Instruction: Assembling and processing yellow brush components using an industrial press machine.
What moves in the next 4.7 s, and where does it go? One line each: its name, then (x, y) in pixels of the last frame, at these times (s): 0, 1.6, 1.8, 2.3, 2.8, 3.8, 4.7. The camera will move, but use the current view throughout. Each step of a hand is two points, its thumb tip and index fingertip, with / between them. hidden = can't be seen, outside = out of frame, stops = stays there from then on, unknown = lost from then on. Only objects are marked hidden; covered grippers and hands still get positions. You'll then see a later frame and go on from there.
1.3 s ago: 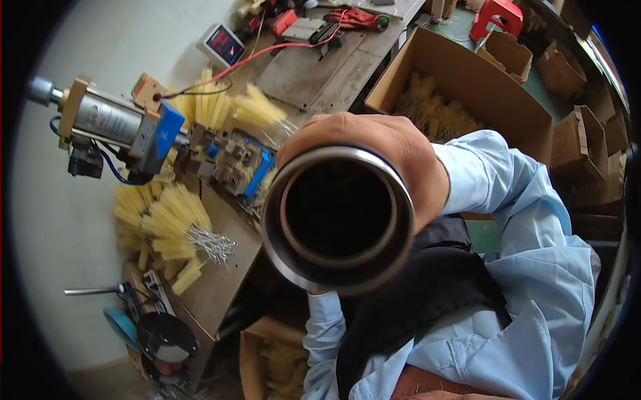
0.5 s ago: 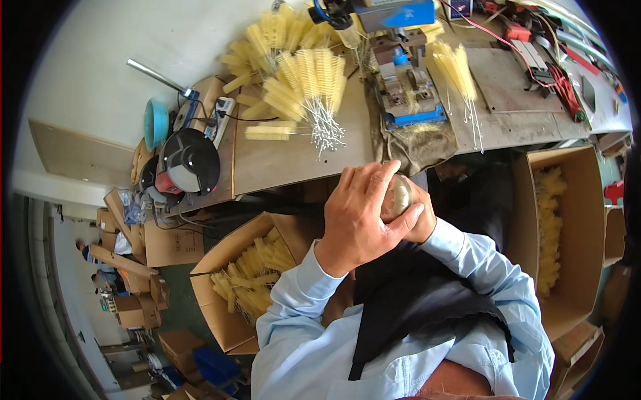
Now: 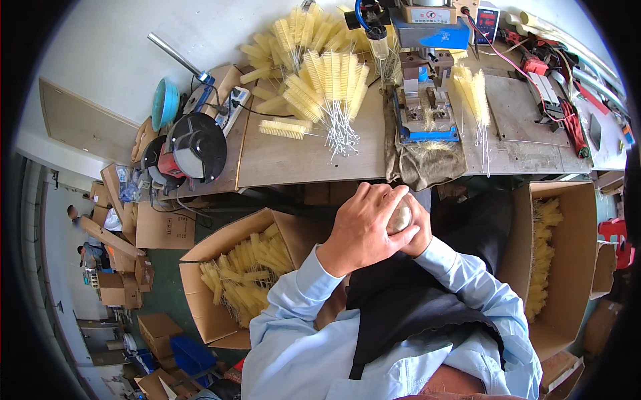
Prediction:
black steel thermos: (405, 220) hidden hidden (349, 196) (212, 64) (240, 71) (239, 65)
metallic thermos lid: (398, 218) (406, 203) (409, 214) (309, 189) (193, 60) (226, 54) (226, 54)
left hand: (412, 225)/(406, 186) (419, 206)/(417, 189) (421, 216)/(420, 200) (332, 195)/(317, 157) (209, 56)/(190, 47) (234, 56)/(220, 45) (336, 119)/(315, 116)
right hand: (382, 224)/(393, 195) (403, 202)/(403, 179) (404, 215)/(404, 189) (408, 204)/(415, 178) (410, 155)/(413, 153) (406, 169)/(410, 157) (401, 162)/(405, 158)

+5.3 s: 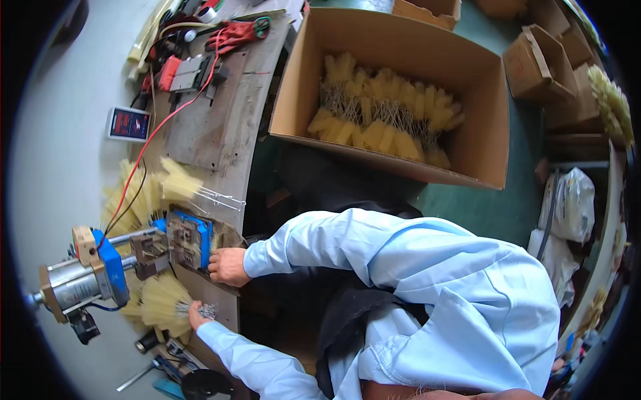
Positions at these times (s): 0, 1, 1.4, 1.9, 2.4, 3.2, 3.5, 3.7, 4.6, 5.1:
bunch of yellow wire-handled brushes: (170, 305) (193, 319) (204, 312) (196, 317) (193, 327) (190, 324) (189, 325) stops
yellow bottle brush: hidden hidden hidden (169, 286) (164, 328) (194, 275) (188, 271) (174, 267) (185, 257) (186, 247)
left hand: (198, 298)/(198, 300) (222, 302)/(228, 295) (236, 288)/(229, 286) (228, 296)/(220, 288) (228, 307)/(215, 295) (214, 301)/(203, 298) (216, 302)/(204, 298) (217, 302)/(204, 297) (216, 305)/(205, 298) (212, 305)/(205, 298)
right hand: (227, 280)/(223, 274) (218, 289)/(216, 282) (215, 302)/(216, 287) (181, 274)/(186, 278) (178, 312)/(183, 313) (193, 259)/(203, 265) (185, 253)/(195, 260) (175, 243)/(189, 261) (189, 238)/(200, 253) (188, 227)/(196, 242)

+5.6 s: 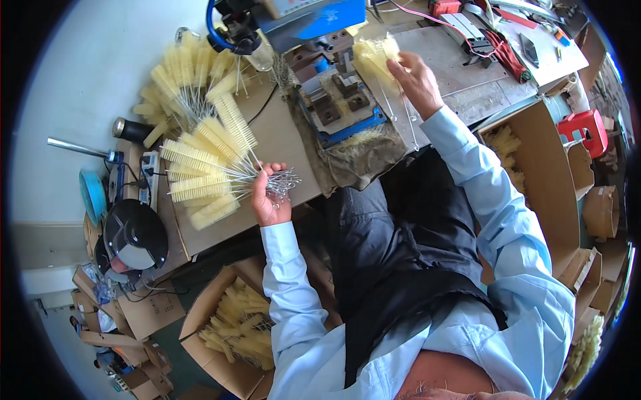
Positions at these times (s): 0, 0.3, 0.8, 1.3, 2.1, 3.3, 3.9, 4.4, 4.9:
bunch of yellow wire-handled brushes: (217, 168) (222, 183) (217, 200) (210, 181) (213, 179) (214, 182) (214, 180) (212, 186) (257, 211)
yellow bottle brush: (396, 65) (450, 75) stops
yellow bottle brush: hidden hidden (351, 108) (324, 123) (344, 115) (361, 109) (443, 60) (429, 60) (411, 60)
left hand: (260, 176)/(260, 167) (281, 184)/(276, 172) (267, 197)/(267, 184) (261, 175)/(259, 166) (262, 176)/(263, 168) (253, 176)/(257, 170) (255, 176)/(258, 167) (259, 182)/(260, 171) (327, 227)/(318, 209)
right hand: (387, 63)/(392, 63) (295, 135)/(302, 123) (343, 111)/(324, 118) (320, 104)/(309, 125) (344, 113)/(334, 135) (355, 97)/(352, 118) (443, 66)/(455, 62) (399, 63)/(405, 55) (273, 162)/(276, 158)

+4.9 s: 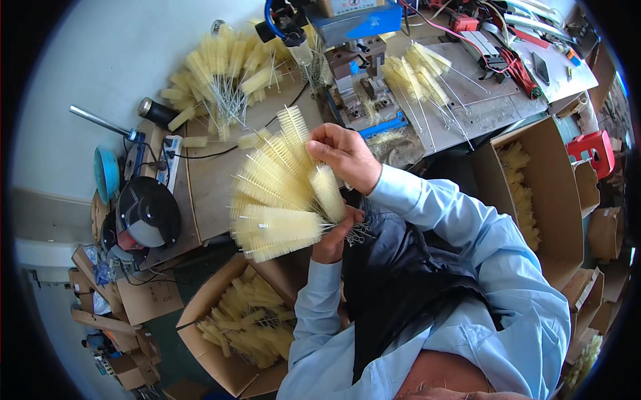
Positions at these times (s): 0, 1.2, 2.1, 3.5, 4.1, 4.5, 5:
bunch of yellow wire-handled brushes: (282, 195) (240, 158) (242, 158) (242, 156) (239, 159) (236, 168) (239, 165)
yellow bottle brush: (301, 143) (356, 115) (377, 118) (426, 109) (437, 66) hidden hidden
left hand: (349, 217)/(341, 199) (290, 160)/(288, 151) (287, 161)/(286, 151) (283, 163)/(284, 153) (284, 163)/(285, 154) (275, 178)/(275, 160) (288, 177)/(288, 159)
right hand: (307, 147)/(308, 145) (355, 103)/(347, 123) (379, 117)/(372, 136) (414, 107)/(416, 123) (423, 81)/(439, 69) (327, 125)/(325, 118) (264, 120)/(265, 120)

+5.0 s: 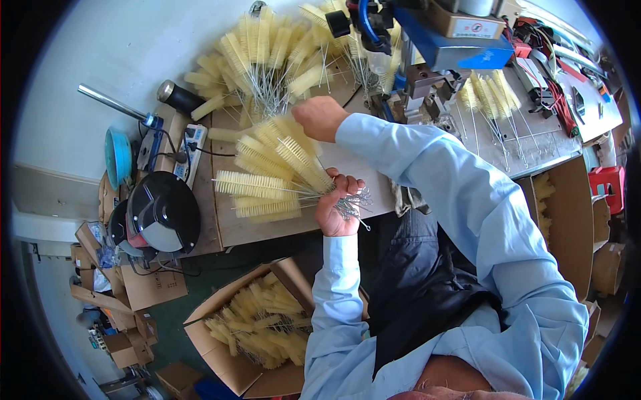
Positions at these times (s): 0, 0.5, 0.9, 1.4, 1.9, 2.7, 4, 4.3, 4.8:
bunch of yellow wire-handled brushes: (278, 173) (274, 182) (279, 163) (292, 158) (285, 165) (287, 165) (287, 165) (284, 165) (291, 162)
yellow bottle brush: hidden (348, 165) (378, 193) (408, 169) (414, 138) (393, 143) (444, 133) (448, 132) (475, 89)
left hand: (335, 194)/(335, 172) (329, 175)/(327, 160) (341, 172)/(328, 157) (356, 173)/(346, 160) (341, 171)/(337, 160) (339, 172)/(339, 161) (336, 171)/(338, 160) (324, 173)/(334, 157) (341, 172)/(345, 167)
right hand: (307, 122)/(306, 121) (415, 184)/(411, 186) (429, 213)/(426, 214) (412, 169)/(405, 186) (414, 128)/(406, 146) (397, 143)/(381, 157) (446, 130)/(446, 144) (451, 132)/(449, 147) (475, 99)/(482, 91)

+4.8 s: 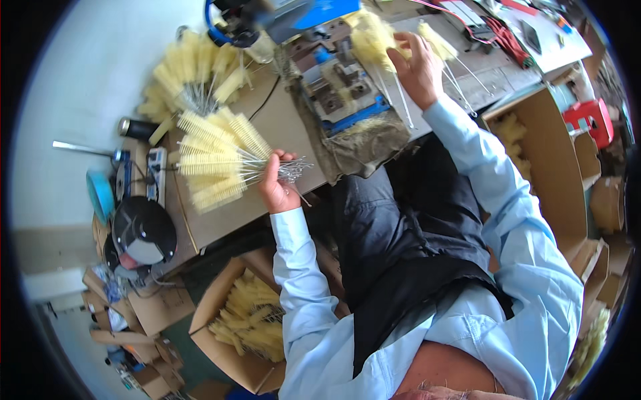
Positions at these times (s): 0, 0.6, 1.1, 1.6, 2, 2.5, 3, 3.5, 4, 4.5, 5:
bunch of yellow wire-handled brushes: (226, 160) (266, 181) (265, 189) (225, 158) (224, 160) (223, 161) (223, 159) (224, 160) (223, 159) (222, 161) (229, 165)
yellow bottle brush: hidden (314, 106) (332, 104) (312, 85) (313, 111) (360, 94) (362, 92) (360, 86) (364, 89) (363, 89) (402, 64)
left hand: (272, 157)/(276, 152) (334, 192)/(324, 181) (314, 207)/(320, 196) (270, 159)/(273, 150) (276, 157)/(274, 148) (275, 159)/(273, 148) (274, 158)/(273, 148) (274, 158)/(275, 147) (274, 159)/(274, 146) (276, 160)/(274, 148) (280, 156)/(276, 147)
right hand: (386, 52)/(395, 42) (311, 116)/(311, 128) (333, 101)/(328, 115) (333, 78)/(320, 103) (307, 104)/(303, 121) (363, 94)/(357, 110) (361, 86)/(360, 103) (358, 86)/(359, 105) (360, 88)/(362, 106) (363, 90)/(366, 108) (406, 67)/(408, 85)

